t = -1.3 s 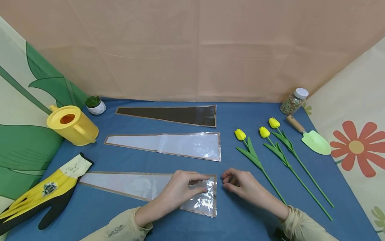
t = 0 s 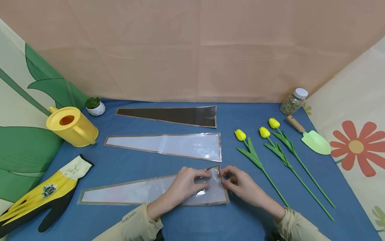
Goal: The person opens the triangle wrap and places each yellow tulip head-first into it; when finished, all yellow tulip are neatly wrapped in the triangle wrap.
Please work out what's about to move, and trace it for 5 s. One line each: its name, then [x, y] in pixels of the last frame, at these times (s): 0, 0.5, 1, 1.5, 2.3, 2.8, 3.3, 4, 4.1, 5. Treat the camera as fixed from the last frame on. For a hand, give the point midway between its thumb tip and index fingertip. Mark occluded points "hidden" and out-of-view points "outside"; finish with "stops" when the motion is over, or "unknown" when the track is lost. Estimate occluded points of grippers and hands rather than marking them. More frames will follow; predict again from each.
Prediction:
translucent pale grey triangle wrap: [156, 190] [156, 187] [155, 187] [156, 182] [158, 186] [157, 187] [158, 186] [157, 188] [157, 188] [158, 185]
right hand: [217, 179] [214, 179] [212, 180] [211, 178] [218, 177] [221, 177] [226, 175] [252, 171] [256, 171] [262, 177]

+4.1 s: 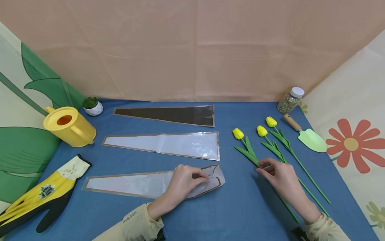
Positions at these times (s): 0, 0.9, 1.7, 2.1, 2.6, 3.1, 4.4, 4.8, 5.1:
yellow tulip with green stem: [259, 167] [261, 169] [261, 166] [264, 164] [269, 156] [277, 155] [270, 162] [258, 169] [254, 172]
right hand: [254, 169] [260, 175] [260, 174] [262, 171] [266, 164] [271, 159] [260, 164] [251, 169] [246, 172]

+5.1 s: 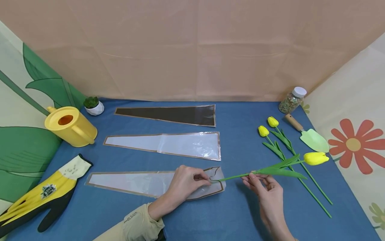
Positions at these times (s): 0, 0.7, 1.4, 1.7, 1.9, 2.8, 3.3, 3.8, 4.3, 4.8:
yellow tulip with green stem: [255, 172] [246, 175] [235, 176] [230, 173] [227, 173] [221, 175] [217, 177] [215, 176] [216, 174] [212, 185]
right hand: [248, 172] [239, 175] [229, 176] [224, 174] [222, 175] [213, 178] [210, 179] [208, 179] [213, 179] [219, 179]

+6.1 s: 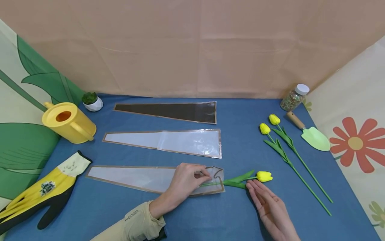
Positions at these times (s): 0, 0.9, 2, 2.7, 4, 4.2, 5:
yellow tulip with green stem: [214, 183] [215, 183] [197, 182] [187, 182] [179, 181] stops
right hand: [254, 182] [251, 178] [232, 178] [220, 178] [212, 179] [215, 179] [231, 176]

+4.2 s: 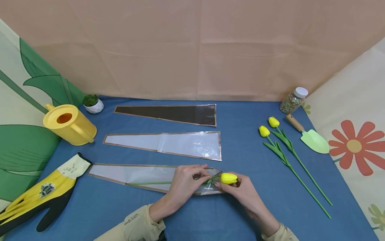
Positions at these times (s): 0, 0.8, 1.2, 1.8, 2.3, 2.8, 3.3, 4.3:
translucent pale grey triangle wrap: [158, 179] [157, 178] [157, 178] [158, 179] [158, 179] [157, 180] [160, 182] [166, 183]
yellow tulip with green stem: [179, 183] [177, 182] [177, 182] [169, 182] [164, 182] [161, 181] [164, 185] [166, 184]
left hand: [209, 177] [209, 176] [209, 176] [210, 178] [210, 178] [210, 178] [214, 182] [207, 144]
right hand: [215, 181] [231, 178] [233, 182] [225, 182] [218, 181] [216, 182] [220, 176] [230, 148]

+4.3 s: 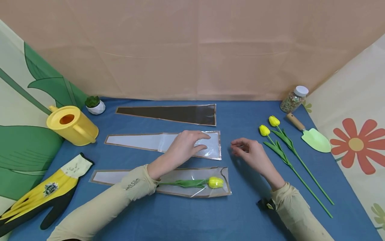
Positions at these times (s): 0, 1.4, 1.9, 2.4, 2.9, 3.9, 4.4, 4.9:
right hand: [229, 147] [217, 137] [215, 135] [214, 134] [212, 135] [211, 136] [219, 134] [238, 133]

